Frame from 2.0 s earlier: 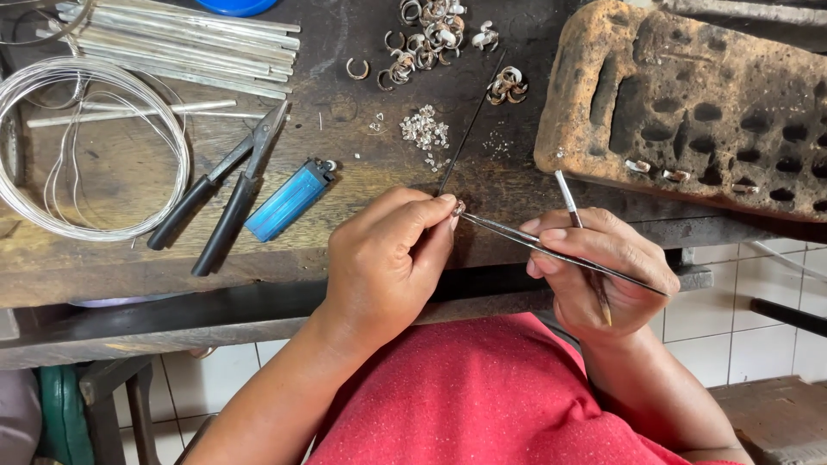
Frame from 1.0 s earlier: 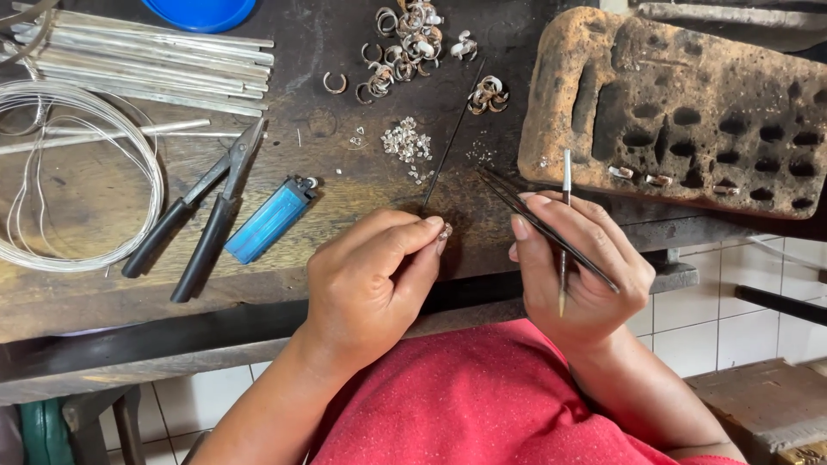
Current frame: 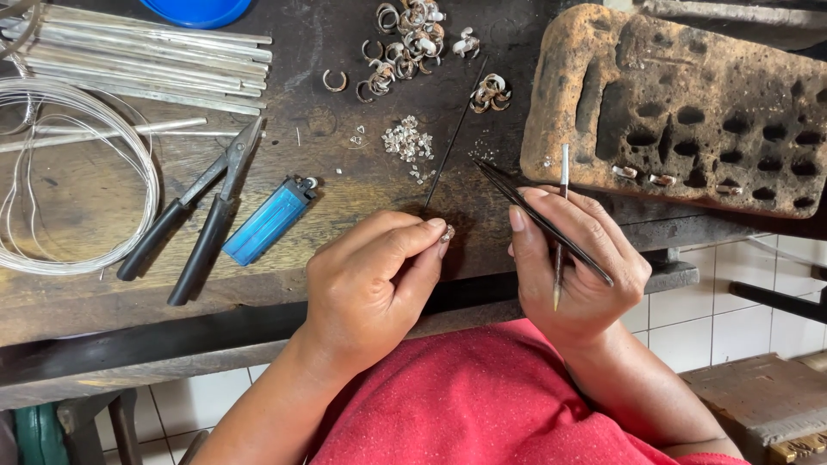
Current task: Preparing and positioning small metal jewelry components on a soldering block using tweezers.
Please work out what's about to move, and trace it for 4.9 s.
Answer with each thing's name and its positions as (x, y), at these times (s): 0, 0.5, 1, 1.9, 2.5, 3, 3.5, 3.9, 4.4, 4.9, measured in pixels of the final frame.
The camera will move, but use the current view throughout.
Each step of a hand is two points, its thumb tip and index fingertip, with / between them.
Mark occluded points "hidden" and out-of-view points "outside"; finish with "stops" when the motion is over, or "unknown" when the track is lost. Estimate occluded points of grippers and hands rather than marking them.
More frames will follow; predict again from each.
metal tweezers: (544, 222) (559, 240) (561, 263) (565, 263) (505, 208) (509, 208) (500, 302) (561, 258) (548, 263) (515, 298)
small white-tipped brush: (561, 229) (570, 236) (581, 256) (587, 257) (521, 211) (522, 209) (518, 295) (572, 260) (559, 261) (536, 293)
small silver open ring: (447, 232) (444, 229) (446, 224) (435, 238) (420, 254) (423, 254) (426, 250) stops
left hand: (439, 236)/(441, 228) (436, 233)/(439, 226) (438, 228)/(441, 220) (430, 243)/(429, 235) (417, 256)/(412, 250) (416, 257)/(416, 249) (423, 253)/(418, 249) stops
right hand: (524, 208)/(530, 197) (531, 221)/(538, 211) (538, 260)/(546, 244) (539, 249)/(547, 238) (479, 192)/(485, 182) (483, 190)/(487, 182) (496, 300)/(485, 290) (532, 249)/(539, 241) (520, 251)/(527, 239) (517, 295)/(502, 285)

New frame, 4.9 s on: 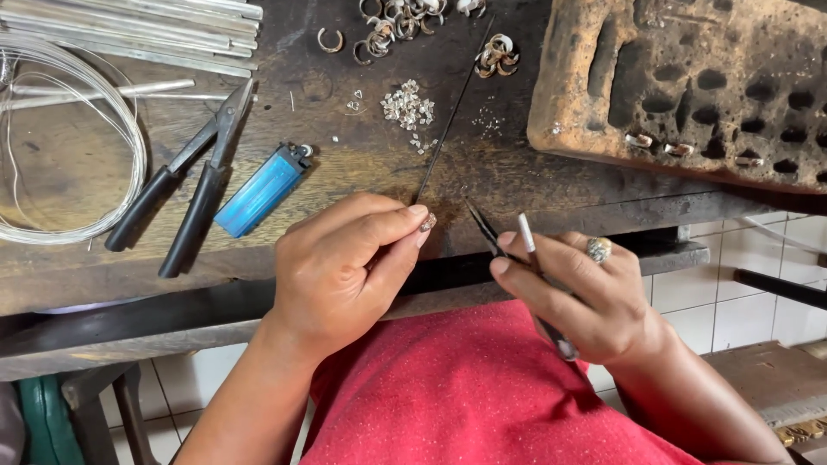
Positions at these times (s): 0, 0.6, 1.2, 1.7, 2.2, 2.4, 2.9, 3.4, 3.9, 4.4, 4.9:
metal tweezers: (517, 276) (560, 237) (554, 240) (543, 241) (543, 242) (544, 243) (545, 245) (594, 291) (528, 296) (481, 282) (486, 273)
small white-tipped brush: (539, 271) (572, 232) (573, 230) (562, 230) (561, 229) (562, 230) (562, 232) (591, 268) (558, 278) (512, 266) (527, 263)
small silver open ring: (428, 222) (427, 220) (425, 205) (425, 204) (426, 202) (425, 203) (426, 204) (428, 209) (434, 242) (444, 274) (441, 261)
left hand: (423, 224)/(421, 220) (421, 222)/(419, 216) (413, 212)/(420, 200) (414, 211)/(419, 199) (415, 209)/(419, 199) (414, 210)/(420, 198) (414, 210)/(420, 198) (421, 215)/(423, 205) (432, 248)/(435, 238) (436, 273)/(443, 264) (435, 265)/(437, 255)
right hand: (519, 273)/(504, 263) (527, 221)/(534, 211) (527, 235)/(531, 224) (520, 229)/(517, 225) (517, 231)/(518, 225) (518, 233)/(519, 225) (515, 233)/(521, 226) (564, 299)/(546, 257) (531, 276)/(499, 272) (469, 282)/(459, 266) (477, 276)/(470, 259)

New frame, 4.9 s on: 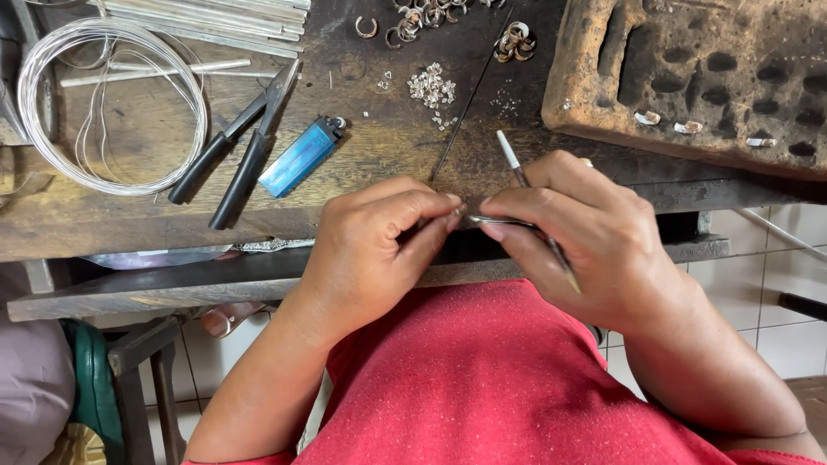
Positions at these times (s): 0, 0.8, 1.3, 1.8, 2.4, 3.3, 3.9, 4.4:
metal tweezers: (500, 221) (566, 218) (548, 204) (547, 204) (548, 204) (563, 216) (505, 238) (507, 248)
small white-tipped brush: (539, 212) (602, 215) (586, 198) (583, 197) (584, 197) (598, 205) (541, 223) (543, 231)
small silver open ring: (460, 213) (434, 180) (434, 178) (433, 179) (434, 178) (436, 179) (462, 219) (478, 233)
left hand: (454, 216)/(457, 208) (429, 187)/(427, 180) (429, 184)/(427, 180) (430, 183)/(427, 180) (429, 184)/(427, 177) (432, 185)/(428, 178) (453, 225)/(458, 215) (470, 236)/(476, 223)
right hand: (492, 224)/(486, 208) (566, 234)/(570, 204) (557, 219)/(558, 187) (553, 217)/(553, 185) (558, 218)/(556, 187) (572, 228)/(565, 201) (509, 226)/(484, 213) (518, 233)/(492, 229)

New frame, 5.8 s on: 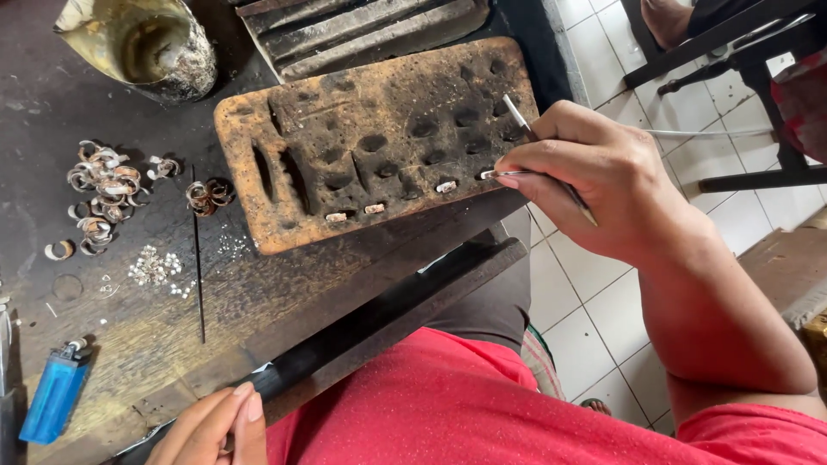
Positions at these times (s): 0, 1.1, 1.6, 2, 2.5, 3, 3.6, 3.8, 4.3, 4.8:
metal tweezers: (522, 174) (520, 177) (521, 177) (522, 177) (524, 175) (524, 176) (565, 406) outside (238, 383) (238, 367)
small white-tipped brush: (549, 160) (544, 165) (546, 165) (547, 165) (547, 163) (551, 164) (542, 319) (374, 398) (256, 351) (257, 339)
left hand: (251, 394)/(251, 384) (252, 395)/(254, 384) (254, 392)/(254, 382) (256, 392)/(253, 383) (255, 391)/(255, 384) (255, 390)/(253, 384) (258, 390)/(256, 386) (232, 412)/(232, 404) (32, 334)/(12, 308) (93, 251)/(83, 227)
right hand: (508, 175)/(502, 167) (506, 177)/(500, 172) (507, 178)/(501, 173) (508, 178)/(503, 172) (505, 179)/(503, 169) (509, 181)/(505, 166) (521, 368)/(497, 339) (372, 447)/(346, 417) (275, 367)/(228, 365) (279, 359)/(230, 356)

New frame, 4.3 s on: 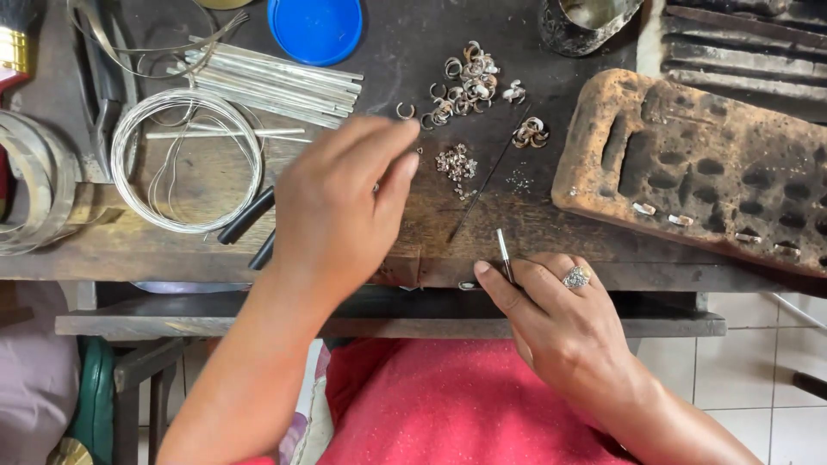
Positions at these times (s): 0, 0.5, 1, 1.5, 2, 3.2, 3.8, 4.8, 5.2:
metal tweezers: (476, 284) (468, 273) (465, 273) (464, 273) (460, 274) (508, 254) (481, 276) (512, 260) (512, 260)
small white-tipped brush: (508, 267) (499, 259) (500, 260) (501, 262) (502, 261) (566, 278) (531, 260) outside outside
small silver open ring: hidden hidden hidden (435, 106) (459, 95) (488, 258) (490, 276) (468, 238) (468, 239)
left hand: (408, 158)/(413, 132) (427, 122)/(428, 100) (429, 97)/(431, 102) (434, 120)/(438, 92) (453, 108)/(456, 116) (486, 262)/(483, 242) (482, 284)/(484, 273) (465, 245)/(461, 235) (467, 247)/(462, 237)
right hand: (512, 289)/(481, 265) (504, 285)/(471, 260) (501, 283)/(473, 261) (500, 282)/(474, 263) (507, 281)/(478, 260) (521, 269)/(518, 247) (518, 280)/(500, 267) outside outside

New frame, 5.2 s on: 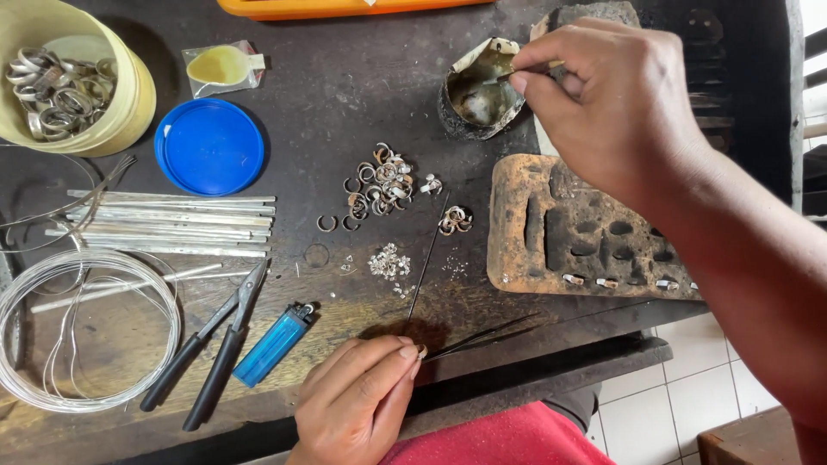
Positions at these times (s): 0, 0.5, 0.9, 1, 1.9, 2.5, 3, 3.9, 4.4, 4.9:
metal tweezers: (482, 337) (482, 337) (482, 337) (482, 337) (482, 337) (482, 337) (482, 337) (458, 339) (579, 387) (552, 376)
small white-tipped brush: (530, 70) (627, 92) (539, 359) (530, 350) (498, 349) (521, 365) (564, 400) (483, 344) (589, 380) (540, 367)
left hand: (422, 358)/(415, 353) (406, 359)/(408, 349) (410, 351)/(407, 345) (411, 349)/(410, 346) (408, 342)/(410, 340) (413, 349)/(412, 345) stops
right hand: (518, 71)/(517, 65) (645, 104)/(637, 123) (552, 370)/(550, 348) (539, 360)/(537, 341) (508, 357)/(510, 344) (549, 380)/(542, 351) (560, 432)/(549, 393) (491, 368)/(463, 346) (542, 384)/(554, 376) (501, 360)/(506, 345)

